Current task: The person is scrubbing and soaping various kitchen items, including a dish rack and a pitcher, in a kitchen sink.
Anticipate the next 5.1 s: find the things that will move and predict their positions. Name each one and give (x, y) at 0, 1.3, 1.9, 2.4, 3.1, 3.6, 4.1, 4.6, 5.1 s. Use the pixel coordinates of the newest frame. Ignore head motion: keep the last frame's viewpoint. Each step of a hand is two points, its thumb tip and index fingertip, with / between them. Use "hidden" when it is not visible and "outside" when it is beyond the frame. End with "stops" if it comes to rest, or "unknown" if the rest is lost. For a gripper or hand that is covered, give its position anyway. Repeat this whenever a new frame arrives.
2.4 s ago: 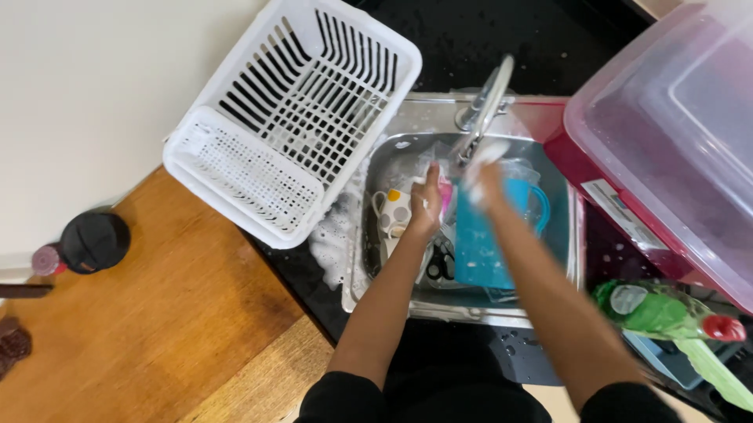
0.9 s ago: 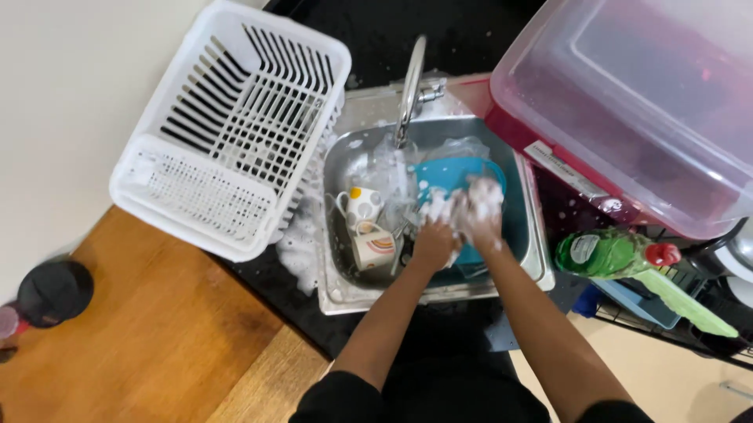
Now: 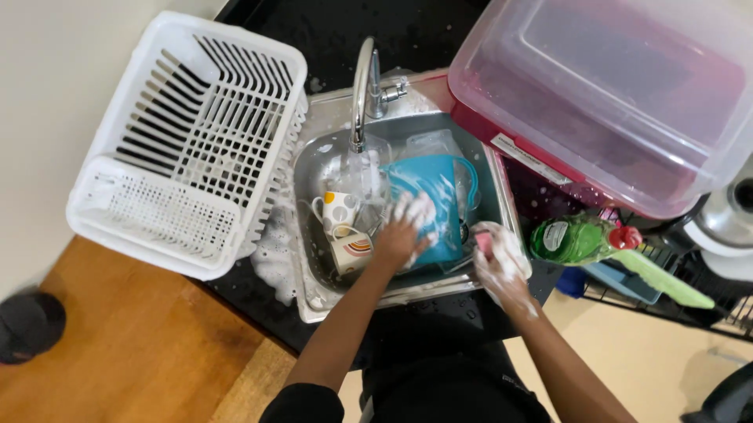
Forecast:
blue plastic pitcher: (426, 209) (361, 185) (383, 204) (359, 181) (400, 211) (388, 195) (382, 171) (427, 171) (380, 179)
pink sponge: (486, 242) (405, 265) stops
left hand: (437, 237)/(433, 205) (323, 168)/(331, 184) (359, 138)/(356, 149) (377, 189)/(367, 171) (362, 182)/(359, 171) (353, 200)/(339, 191) (373, 173)/(376, 154) (400, 167)/(405, 153) (406, 185)/(403, 157)
right hand: (479, 249)/(478, 229) (391, 127)/(392, 109) (408, 147)/(422, 139) (357, 144)/(361, 150) (400, 179)/(414, 196) (362, 171)/(357, 150) (359, 194)/(363, 184) (411, 151)/(421, 161) (455, 164)/(438, 168)

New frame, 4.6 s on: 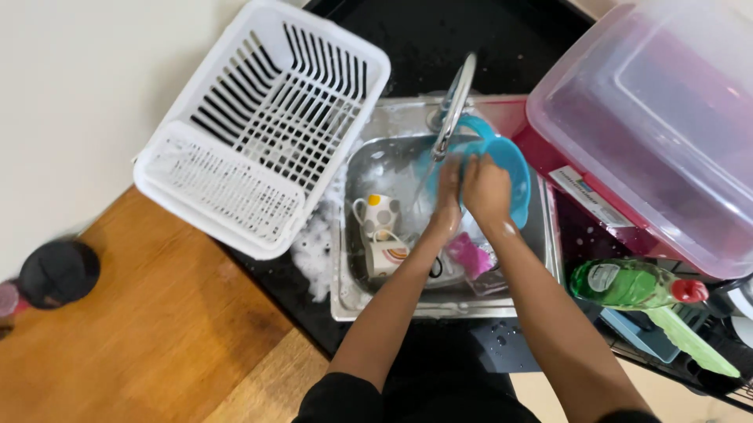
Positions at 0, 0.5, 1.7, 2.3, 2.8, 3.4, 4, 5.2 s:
blue plastic pitcher: (492, 179) (445, 181) (443, 199) (414, 222) (452, 224) (433, 210) (436, 177) (428, 218)
left hand: (451, 172)/(457, 159) (462, 190)/(465, 162) (414, 153)/(414, 159) (374, 149)/(376, 163) (406, 154)/(406, 154) (419, 191)/(433, 175) (422, 183)/(412, 147) (376, 196)/(391, 194)
right hand: (469, 158)/(476, 169) (507, 178)/(487, 179) (455, 164)/(468, 177) (395, 180)/(406, 168) (438, 166)/(463, 169) (405, 228)/(437, 216) (446, 229)/(446, 235) (410, 141)/(445, 152)

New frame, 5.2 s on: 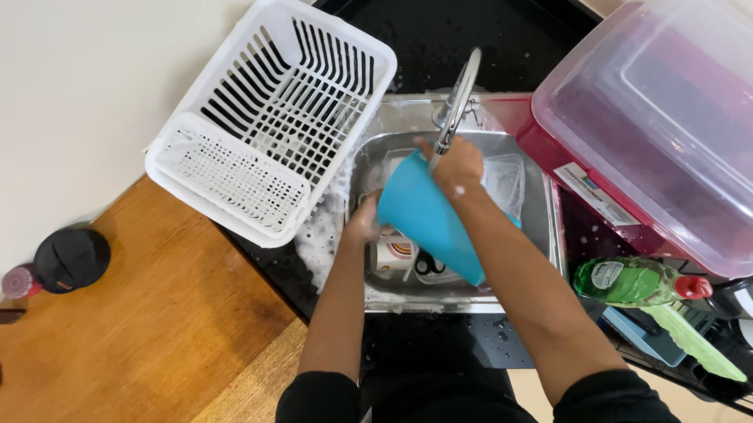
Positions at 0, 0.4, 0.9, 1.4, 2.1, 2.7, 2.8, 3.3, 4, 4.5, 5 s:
blue plastic pitcher: (433, 217) (449, 222) (441, 225) (452, 219) (451, 176) (410, 197) (411, 207) (420, 210) (421, 212) (407, 201) (407, 201)
pink sponge: (482, 265) (482, 265) (482, 265) (482, 265) (482, 265) (484, 244) (499, 239) (543, 234) (520, 262) (521, 261) (719, 302)
green dish soap bottle with red cap: (635, 283) (635, 283) (635, 283) (635, 283) (635, 283) (635, 283) (635, 283) (635, 283) (635, 283) (635, 283) (688, 275)
left hand: (382, 196)/(397, 194) (462, 180)/(438, 176) (419, 173)/(406, 186) (387, 175)/(386, 198) (420, 197)/(427, 187) (454, 240)/(438, 227) (456, 242)/(439, 229) (463, 252)/(456, 233) (428, 212)/(407, 193) (511, 253)/(496, 228) (660, 299)/(656, 249)
right hand: (416, 140)/(451, 152) (470, 140)/(471, 160) (472, 110)/(466, 112) (482, 191)/(483, 187) (546, 321)/(547, 309) (465, 254)/(477, 222) (483, 244)/(491, 219) (522, 210)/(515, 221) (523, 234)/(515, 227) (571, 281)/(551, 262) (711, 278)/(715, 252)

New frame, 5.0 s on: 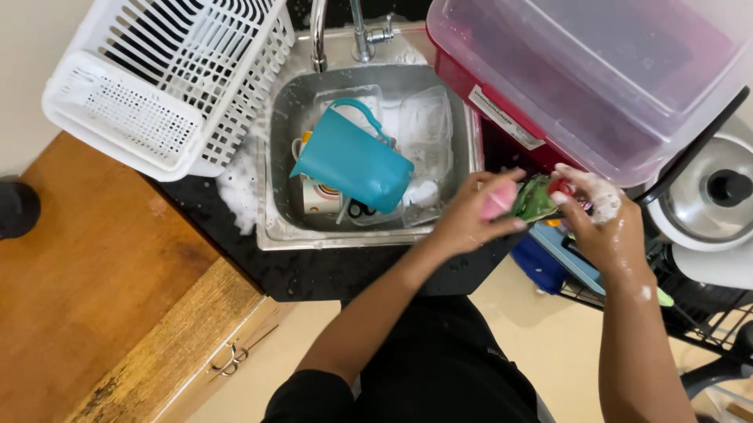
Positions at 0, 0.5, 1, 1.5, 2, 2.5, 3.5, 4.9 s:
pink sponge: (499, 197) (483, 203) (373, 196) (333, 200) (342, 192) (356, 186) (383, 194) (387, 180)
green dish soap bottle with red cap: (541, 197) (532, 214) (453, 203) (412, 178) (415, 173) (434, 175) (524, 204) (506, 203)
left hand: (521, 224)/(513, 174) (484, 197)/(488, 165) (337, 173)/(376, 158) (310, 176)/(344, 163) (324, 164)/(358, 155) (336, 160)/(372, 152) (379, 157)/(387, 170) (373, 154)/(377, 158)
right hand: (558, 198)/(562, 172) (517, 234)/(538, 181) (451, 239)/(453, 173) (405, 213)/(367, 168) (410, 198)/(383, 160) (424, 212)/(405, 164) (477, 208)/(515, 196) (497, 183)/(505, 173)

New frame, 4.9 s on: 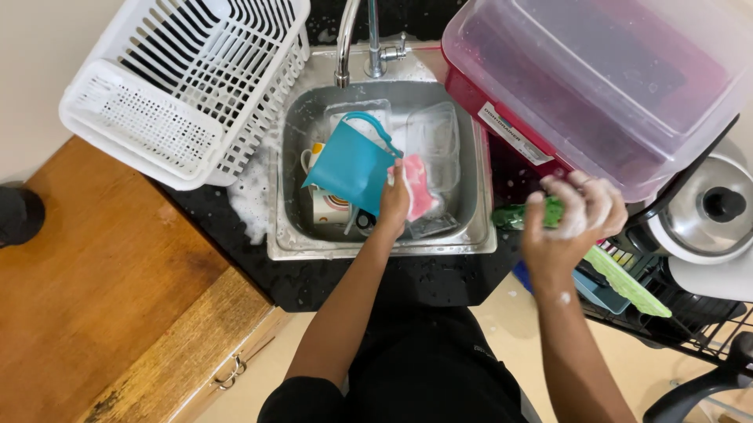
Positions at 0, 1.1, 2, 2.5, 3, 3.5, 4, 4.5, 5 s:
blue plastic pitcher: (353, 167) (370, 178) (384, 172) (381, 169) (406, 155) (410, 140) (412, 165) (366, 178) (393, 172)
pink sponge: (413, 187) (409, 203) (364, 207) (431, 163) (436, 163) (441, 114) (452, 95) (368, 189) (380, 197)
left hand: (396, 161)/(397, 165) (341, 160)/(302, 141) (313, 182)/(337, 194) (332, 189)/(334, 183) (337, 191)/(350, 184) (343, 180)/(358, 171) (347, 201)/(358, 192) (347, 221)/(357, 181) (326, 187)/(362, 176)
right hand: (538, 193)/(549, 184) (402, 206)/(406, 183) (342, 203)/(353, 198) (455, 161)/(427, 164) (435, 168)/(420, 179) (426, 143)/(428, 122) (451, 90)/(446, 81) (367, 203)/(368, 171) (373, 194)/(361, 192)

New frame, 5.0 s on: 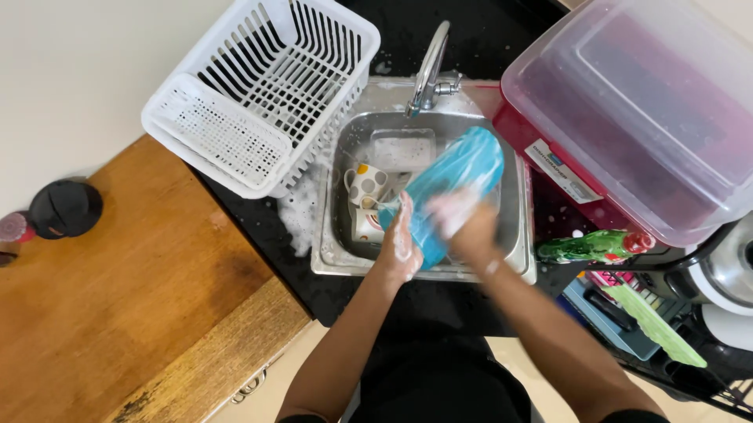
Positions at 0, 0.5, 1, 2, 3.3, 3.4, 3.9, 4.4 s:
blue plastic pitcher: (447, 190) (445, 184) (436, 200) (412, 188) (433, 182) (434, 185) (429, 159) (418, 153)
pink sponge: (451, 211) (432, 234) (496, 172) (465, 189) (482, 202) (478, 216) (485, 203) (495, 189)
left hand: (402, 197)/(431, 191) (381, 196)/(416, 193) (370, 194)/(399, 184) (407, 231)/(423, 226) (418, 215)/(415, 200) (418, 212)/(414, 200) (452, 225)/(448, 207) (429, 205)/(437, 194)
right hand: (442, 208)/(433, 206) (455, 199)/(456, 188) (503, 166)/(493, 158) (454, 211)/(456, 189) (474, 198)/(465, 200) (465, 213)/(460, 208) (476, 191)/(472, 189) (469, 185)/(483, 166)

